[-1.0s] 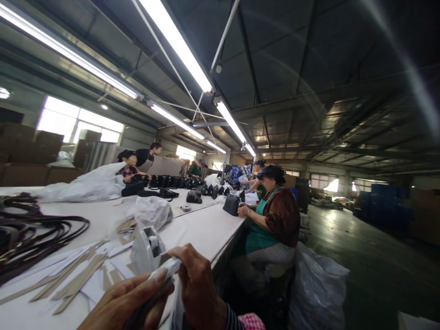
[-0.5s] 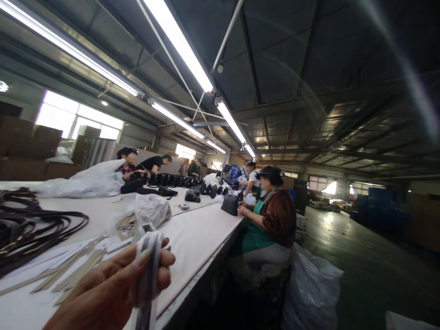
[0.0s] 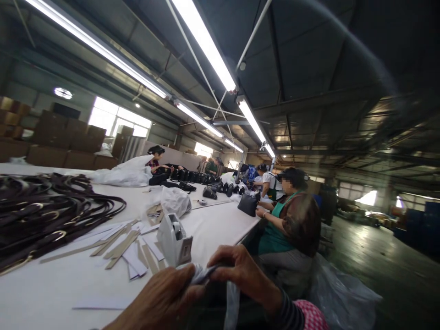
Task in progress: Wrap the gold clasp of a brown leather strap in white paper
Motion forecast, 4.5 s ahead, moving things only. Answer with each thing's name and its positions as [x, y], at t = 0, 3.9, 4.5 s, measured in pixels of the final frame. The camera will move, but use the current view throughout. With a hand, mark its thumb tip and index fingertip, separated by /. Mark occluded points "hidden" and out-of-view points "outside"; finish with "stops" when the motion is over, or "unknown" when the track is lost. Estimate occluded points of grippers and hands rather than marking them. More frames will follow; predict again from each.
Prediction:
coiled brown strap in translucent wrap: [199, 278] [69, 316] outside
left hand: [207, 286]/[194, 296] [64, 290]/[89, 297] outside
right hand: [207, 278]/[206, 270] [95, 305]/[102, 292] outside

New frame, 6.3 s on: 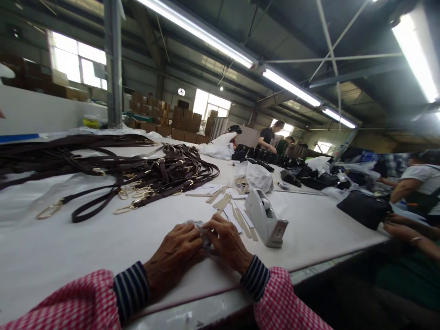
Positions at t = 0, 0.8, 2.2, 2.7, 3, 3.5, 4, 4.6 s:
coiled brown strap in translucent wrap: [201, 236] [203, 236] [196, 217] [193, 222] [191, 225] [190, 224] [188, 224] [187, 222]
white paper strip: hidden hidden [224, 244] [224, 244] [224, 244] [224, 244] [224, 244] [217, 235]
piece of clear tape: hidden hidden hidden [282, 224] [283, 225] [280, 228] [248, 235] [229, 226]
left hand: [208, 250]/[207, 251] [202, 248]/[202, 253] [198, 215]/[193, 227] unknown
right hand: [205, 233]/[202, 232] [210, 239]/[209, 235] [286, 217]/[291, 222] [283, 225]/[289, 231] [281, 229]/[286, 231] [280, 233]/[282, 230] [246, 241]/[248, 249] [228, 242]/[228, 248]

